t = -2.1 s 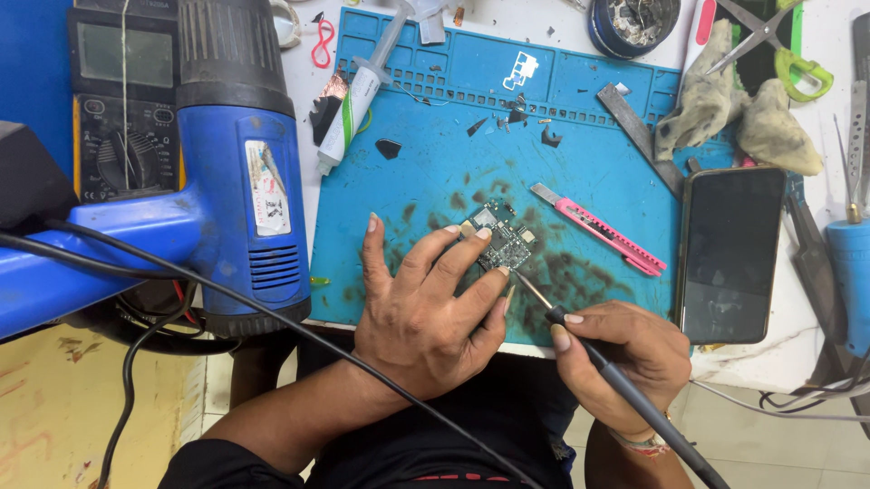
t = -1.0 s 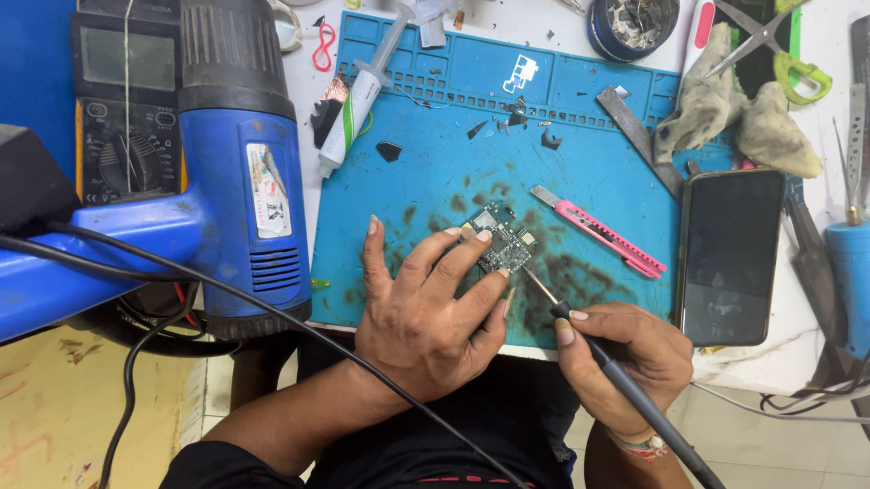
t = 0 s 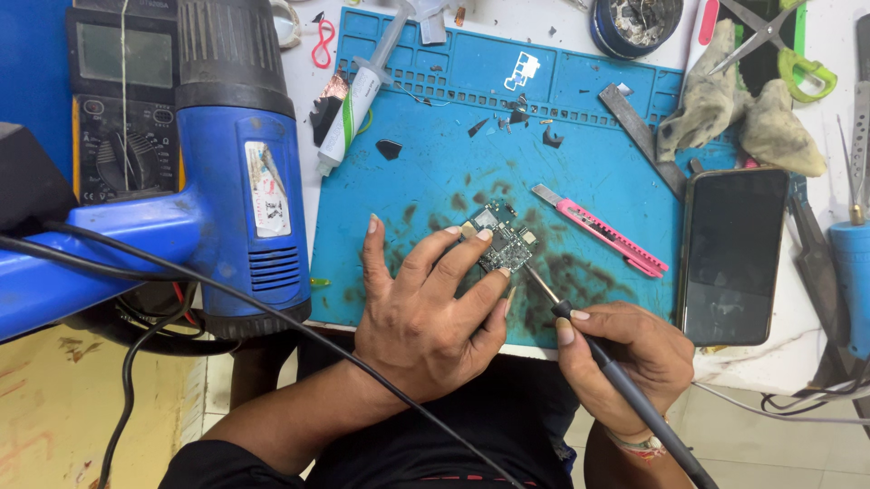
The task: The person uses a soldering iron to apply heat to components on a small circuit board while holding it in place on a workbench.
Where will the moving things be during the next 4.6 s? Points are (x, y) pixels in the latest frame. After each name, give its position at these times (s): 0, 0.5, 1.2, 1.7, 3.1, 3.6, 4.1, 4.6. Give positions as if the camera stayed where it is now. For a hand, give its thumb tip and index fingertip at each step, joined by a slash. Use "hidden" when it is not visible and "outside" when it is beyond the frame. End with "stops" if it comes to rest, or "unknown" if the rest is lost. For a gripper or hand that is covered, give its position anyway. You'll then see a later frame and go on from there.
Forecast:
left hand: (504, 306)/(499, 277) (503, 307)/(499, 277) (504, 305)/(498, 277) (503, 306)/(499, 276) (504, 305)/(498, 278) (504, 305)/(499, 277) (504, 302)/(493, 259) (499, 302)/(480, 261)
right hand: (567, 321)/(580, 315) (566, 320)/(579, 314) (564, 321)/(579, 313) (569, 319)/(583, 311) (570, 317)/(586, 310) (568, 316)/(584, 309) (575, 315)/(598, 297) (566, 309)/(583, 292)

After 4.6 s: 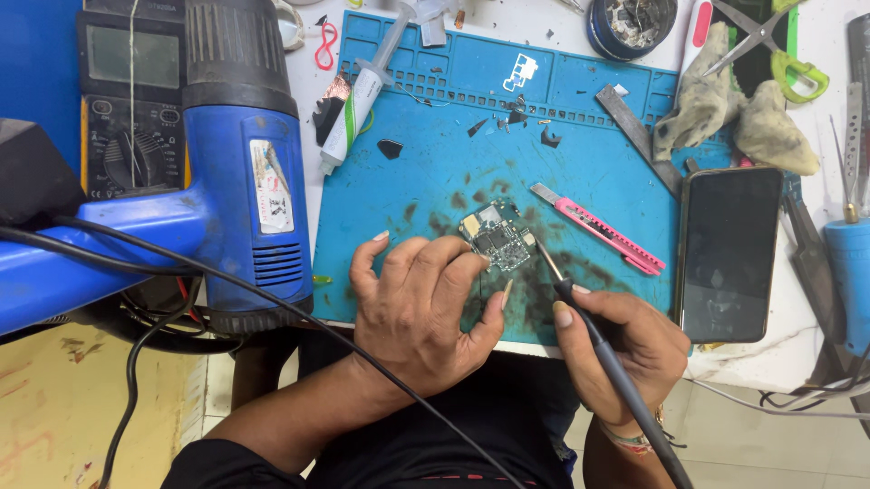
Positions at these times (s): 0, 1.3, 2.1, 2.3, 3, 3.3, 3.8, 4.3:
right hand: (564, 304)/(580, 288) (556, 322)/(566, 309) stops

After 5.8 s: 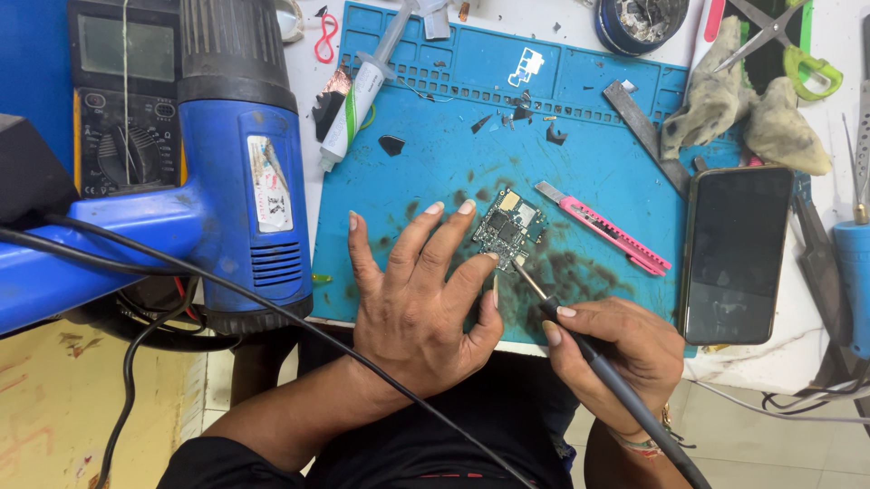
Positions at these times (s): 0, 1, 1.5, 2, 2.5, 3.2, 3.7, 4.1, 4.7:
soldering iron: (606, 371) (635, 380) (597, 374) (586, 380) (616, 376) (598, 377) (630, 384) (616, 376) (619, 373)
right hand: (554, 324)/(564, 310) (584, 329)/(597, 317) (561, 326)/(570, 312) (556, 348)/(548, 329) (589, 322)/(609, 304) (570, 330)/(573, 311) (597, 319)/(601, 313) (562, 324)/(578, 308) (559, 319)/(576, 305)

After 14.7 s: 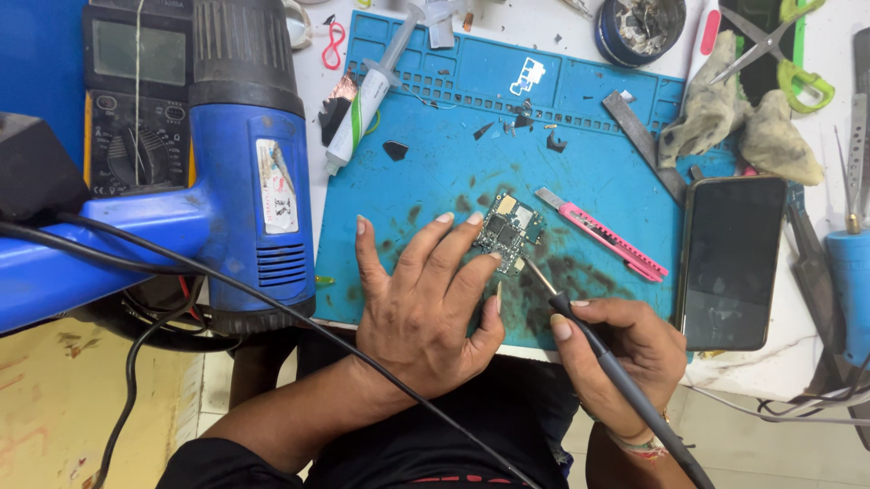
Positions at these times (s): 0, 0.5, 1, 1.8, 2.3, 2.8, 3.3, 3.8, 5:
left hand: (496, 299)/(492, 254) (497, 290)/(492, 228) (493, 299)/(485, 270) (492, 296)/(489, 261) stops
right hand: (565, 319)/(582, 304) (569, 319)/(585, 303) (553, 320)/(568, 302) (549, 318)/(563, 302) stops

